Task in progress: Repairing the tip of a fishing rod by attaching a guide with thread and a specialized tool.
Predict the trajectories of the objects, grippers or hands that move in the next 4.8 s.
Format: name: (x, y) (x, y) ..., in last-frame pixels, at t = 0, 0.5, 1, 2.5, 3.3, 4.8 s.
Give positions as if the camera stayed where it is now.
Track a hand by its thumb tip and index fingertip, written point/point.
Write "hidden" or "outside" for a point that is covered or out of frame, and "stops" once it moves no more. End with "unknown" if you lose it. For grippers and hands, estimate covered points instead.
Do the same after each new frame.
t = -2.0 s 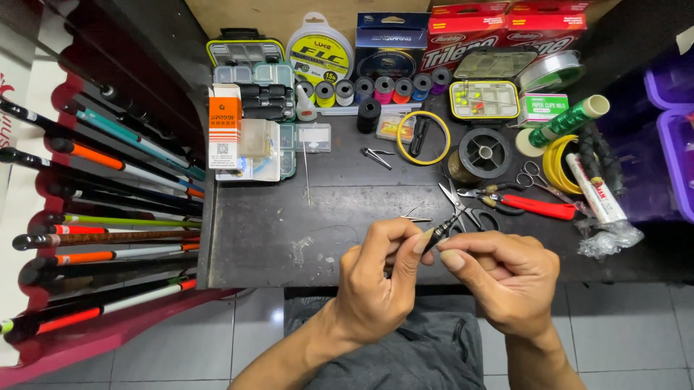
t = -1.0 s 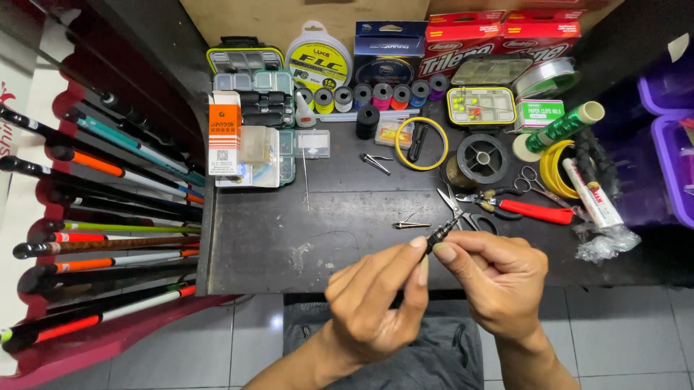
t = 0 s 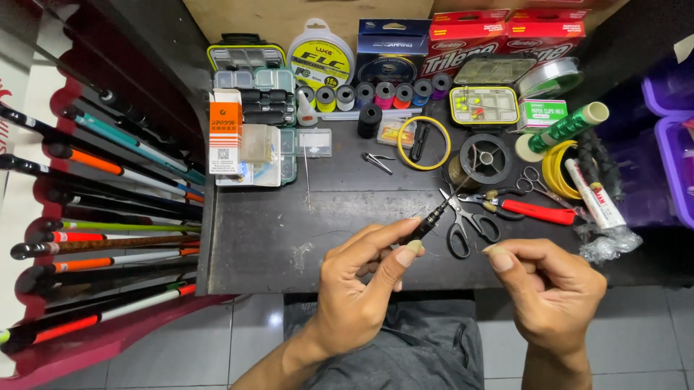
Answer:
black telescopic fishing rod: (423, 227) (419, 222) (424, 232) (424, 230) (428, 230) (437, 233)
left hand: (409, 250)/(418, 222) (406, 245)/(416, 216) (424, 256)/(426, 222) (408, 250)/(425, 236) (420, 254)/(429, 232) (425, 253)/(440, 239)
right hand: (497, 252)/(494, 250) (493, 255)/(491, 255) (497, 250)/(495, 251) (502, 253)/(499, 254) (506, 260)/(503, 260) (507, 261)/(504, 264)

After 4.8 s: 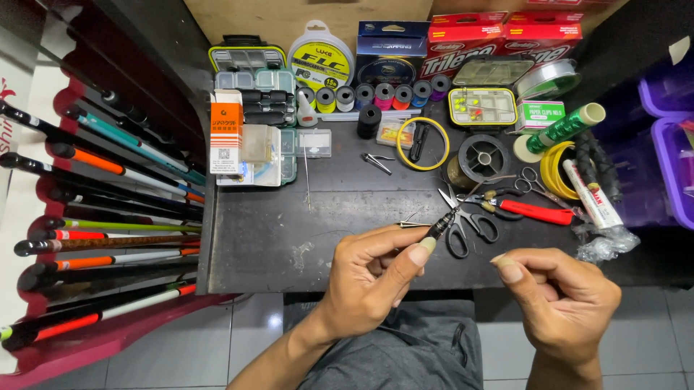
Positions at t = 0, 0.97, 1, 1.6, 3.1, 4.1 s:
left hand: (424, 251)/(439, 237) (425, 260)/(442, 240) (424, 259)/(445, 240) (429, 258)/(417, 234) (427, 258)/(428, 236) (429, 257)/(424, 241)

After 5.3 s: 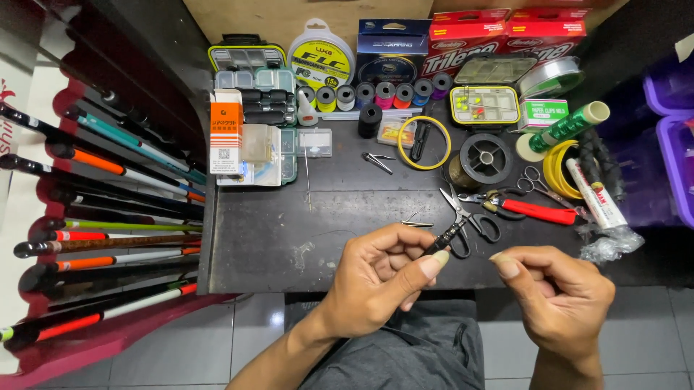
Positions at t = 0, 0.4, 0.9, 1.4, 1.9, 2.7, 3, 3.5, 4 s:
black telescopic fishing rod: (440, 242) (419, 235) (400, 235) (410, 232) (409, 228) (412, 231) stops
large silver nail clipper: (415, 222) hidden hidden hidden (442, 204) (446, 255) (444, 253) (442, 254) (450, 250)
left hand: (439, 264)/(439, 250) (445, 242)/(440, 245) (425, 241)/(425, 237) (431, 241)/(432, 237) (429, 230)/(430, 229) (419, 230)/(415, 218) stops
right hand: (504, 258)/(501, 260) (479, 245)/(478, 248) (421, 221)/(431, 211) (417, 225)/(425, 237) (446, 216)/(445, 218) (442, 280)/(489, 261) (434, 277)/(484, 261) (438, 276)/(483, 262) (449, 272)/(492, 253)

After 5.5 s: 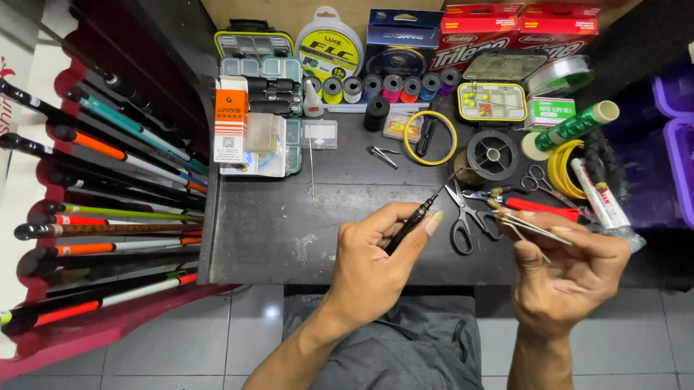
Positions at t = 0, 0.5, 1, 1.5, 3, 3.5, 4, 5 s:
black telescopic fishing rod: (413, 221) (404, 217) (415, 220) (415, 222) (411, 217) (418, 221) (422, 213) (325, 177)
large silver nail clipper: (529, 230) (537, 249) (536, 244) (534, 237) stops
left hand: (434, 222)/(432, 229) (429, 224)/(425, 228) (436, 233)/(433, 234) (437, 235)/(434, 237) (413, 246)/(394, 236) (409, 245)/(416, 239) (413, 237)/(412, 216) (327, 202)/(315, 181)
right hand: (525, 244)/(567, 239) (528, 242)/(546, 237) (506, 232)/(501, 232) (453, 248)/(444, 248) (513, 251)/(506, 252) (506, 249)/(500, 250) (502, 245)/(498, 246) (629, 347)/(618, 348)

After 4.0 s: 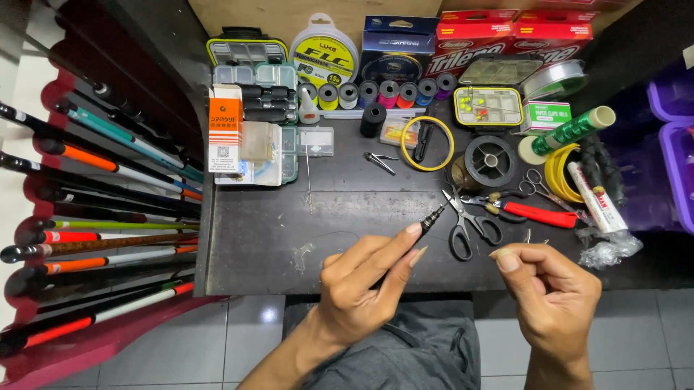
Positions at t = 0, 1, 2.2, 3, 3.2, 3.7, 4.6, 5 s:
black telescopic fishing rod: (423, 226) (323, 191) (337, 228) (335, 230) (334, 230) (334, 229) (338, 224) (341, 225)
black-handled scissors: (465, 220) (465, 220) (465, 220) (465, 220) (464, 222) (465, 240) (603, 218) (535, 192)
left hand: (415, 250)/(414, 230) (326, 216)/(314, 196) (339, 251)/(327, 235) (339, 252)/(323, 236) (337, 252)/(323, 236) (337, 252)/(321, 236) (341, 250)/(326, 231) (345, 251)/(330, 233)
right hand: (503, 255)/(499, 255) (627, 348)/(616, 349) (516, 258)/(520, 244) (447, 258)/(464, 246) (452, 255)/(458, 250) (487, 263)/(484, 266) (623, 255)/(607, 247) (532, 205)/(533, 208)

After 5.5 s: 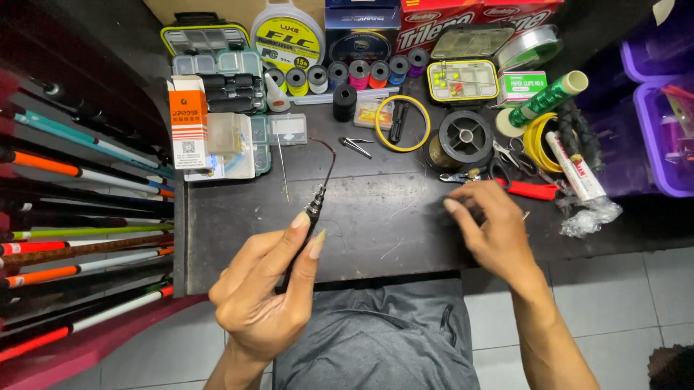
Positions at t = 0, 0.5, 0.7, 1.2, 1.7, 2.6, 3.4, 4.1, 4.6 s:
right hand: (449, 204)/(451, 198) (403, 263)/(409, 255) (395, 261)/(406, 256) (432, 253)/(433, 260) (392, 200)/(384, 186) (383, 243)/(377, 231) (392, 248)/(377, 241) (384, 257)/(370, 251) (385, 251)/(373, 246)

